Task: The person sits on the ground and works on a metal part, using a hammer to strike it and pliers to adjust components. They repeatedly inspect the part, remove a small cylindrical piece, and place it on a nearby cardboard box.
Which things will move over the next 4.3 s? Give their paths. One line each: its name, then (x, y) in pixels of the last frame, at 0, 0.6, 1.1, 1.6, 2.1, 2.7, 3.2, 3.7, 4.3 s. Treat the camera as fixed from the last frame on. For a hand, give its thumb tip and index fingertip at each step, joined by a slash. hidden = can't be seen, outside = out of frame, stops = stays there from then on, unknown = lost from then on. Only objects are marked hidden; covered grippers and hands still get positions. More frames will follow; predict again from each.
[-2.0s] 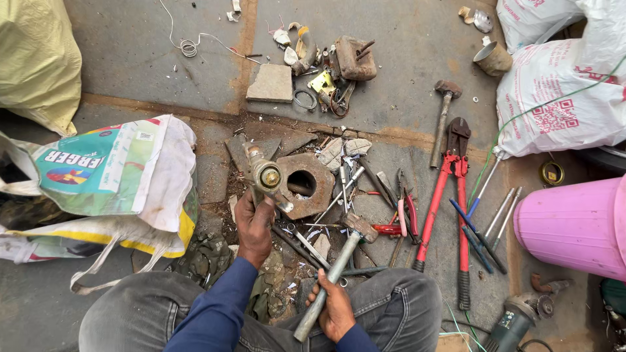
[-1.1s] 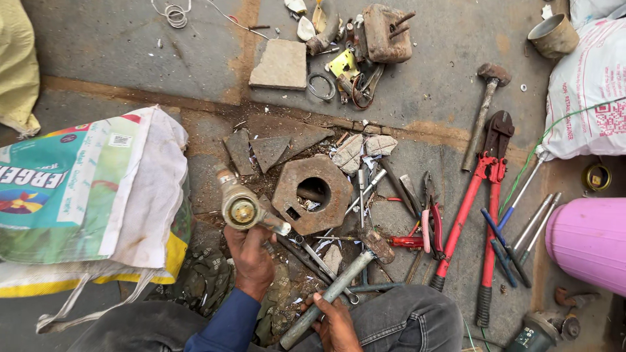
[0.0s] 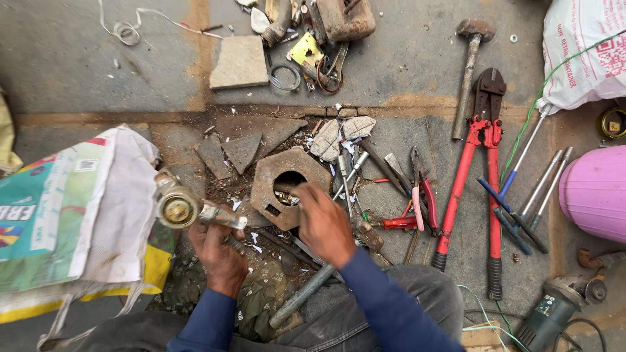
grey metal valve body: (191, 208) (215, 192) (207, 194) (205, 193) (205, 201) (230, 257) outside outside outside
small cylindrical brass cap: hidden hidden hidden hidden (298, 226) outside outside outside outside
left hand: (222, 223)/(221, 209) (222, 217)/(230, 220) (218, 218)/(223, 224) (216, 218)/(220, 220) (220, 218)/(224, 221) (257, 286)/(260, 277) outside outside outside
right hand: (303, 209)/(298, 198) (277, 204)/(271, 196) (275, 199)/(278, 188) (272, 192)/(274, 185) (306, 223)/(304, 217) outside outside outside outside

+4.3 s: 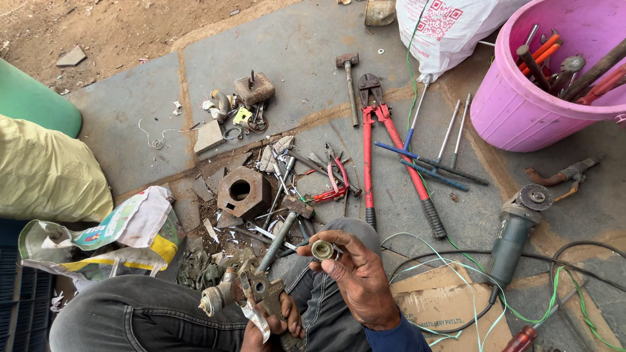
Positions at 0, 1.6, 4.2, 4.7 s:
grey metal valve body: (249, 289) (153, 232) hidden hidden
small cylindrical brass cap: (322, 250) (219, 265) hidden hidden
left hand: (277, 315)/(285, 310) (177, 254)/(181, 253) unknown
right hand: (325, 261)/(318, 237) (235, 257)/(217, 264) unknown

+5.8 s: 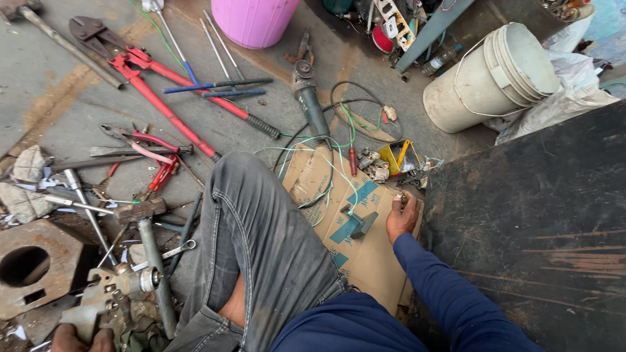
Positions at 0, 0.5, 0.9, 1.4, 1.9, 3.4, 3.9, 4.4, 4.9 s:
grey metal valve body: (108, 293) (105, 299) (111, 300) (108, 301) (110, 299) (111, 300) (115, 300) (119, 298) (131, 296)
small cylindrical brass cap: (401, 199) (373, 237) (371, 237) (372, 239) (370, 237) (370, 237) (373, 231) (397, 203) (335, 157)
left hand: (106, 312)/(86, 316) (101, 322)/(84, 333) (100, 327)/(84, 337) (105, 336)/(84, 343) (101, 341)/(78, 350) (102, 341)/(77, 349) (103, 340)/(80, 348) (110, 333)/(82, 330) (118, 328)/(91, 329)
right hand: (396, 198)/(404, 191) (383, 221)/(378, 223) (377, 222)/(372, 222) (378, 234)/(373, 228) (371, 234)/(370, 226) (365, 236)/(369, 227) (370, 230)/(372, 222) (395, 203)/(395, 192) (348, 160)/(332, 156)

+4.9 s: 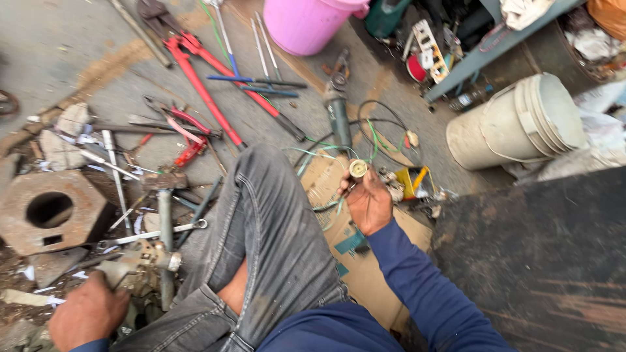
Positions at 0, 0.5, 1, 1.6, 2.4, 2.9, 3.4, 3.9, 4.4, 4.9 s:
small cylindrical brass cap: (358, 168) (317, 173) (309, 174) (299, 175) (276, 193) (271, 184) (276, 171) (285, 168) (369, 176) (391, 243)
left hand: (125, 289)/(101, 285) (129, 285)/(110, 282) (121, 280)/(107, 277) (137, 277)/(115, 275) (136, 270)/(115, 266) (138, 269)/(117, 262) (138, 267)/(120, 259) (140, 265)/(121, 257) (147, 266)/(128, 254) (150, 266)/(129, 255)
right hand: (370, 173)/(355, 166) (335, 173)/(314, 165) (325, 174)/(301, 165) (314, 185)/(295, 163) (269, 206)/(275, 180) (268, 194)/(274, 171) (274, 189)/(271, 168) (293, 170)/(278, 171) (369, 176)/(366, 173) (394, 231)/(392, 226)

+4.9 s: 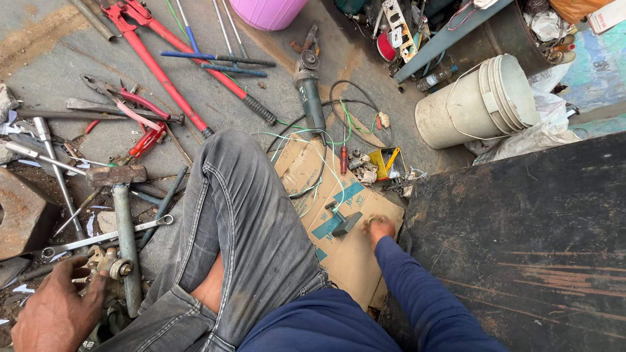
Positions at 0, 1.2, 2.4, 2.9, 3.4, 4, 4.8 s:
small cylindrical brass cap: (368, 225) (355, 232) (354, 236) (351, 234) (356, 232) (350, 235) (355, 235)
right hand: (370, 213)/(367, 208) (356, 232)/(353, 228) (349, 234)/(349, 229) (348, 232)/(352, 230) (355, 229)/(355, 223) (337, 241)/(348, 231) (349, 239)/(354, 230)

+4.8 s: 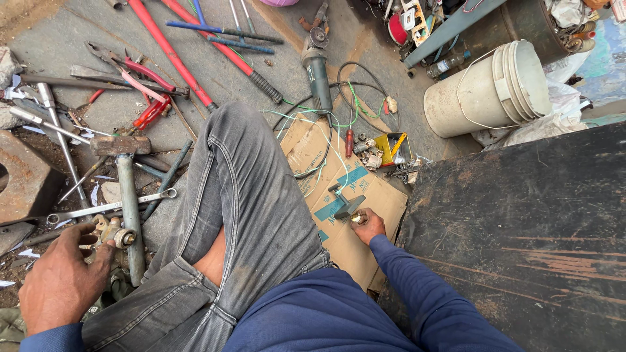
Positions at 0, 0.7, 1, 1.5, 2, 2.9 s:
grey metal valve body: (109, 234) (109, 233) (110, 234) (86, 244) (86, 244) (101, 231)
small cylindrical brass cap: (357, 218) (381, 177) (386, 149) hidden hidden (120, 134)
left hand: (111, 242)/(88, 228) (117, 245)/(89, 230) (128, 246)/(109, 226) (307, 221)/(298, 206) (364, 202)/(353, 202) (102, 241)/(71, 227)
right hand: (350, 222)/(356, 213) (375, 181)/(383, 170) (376, 148)/(390, 146) (390, 90)/(398, 98) unknown

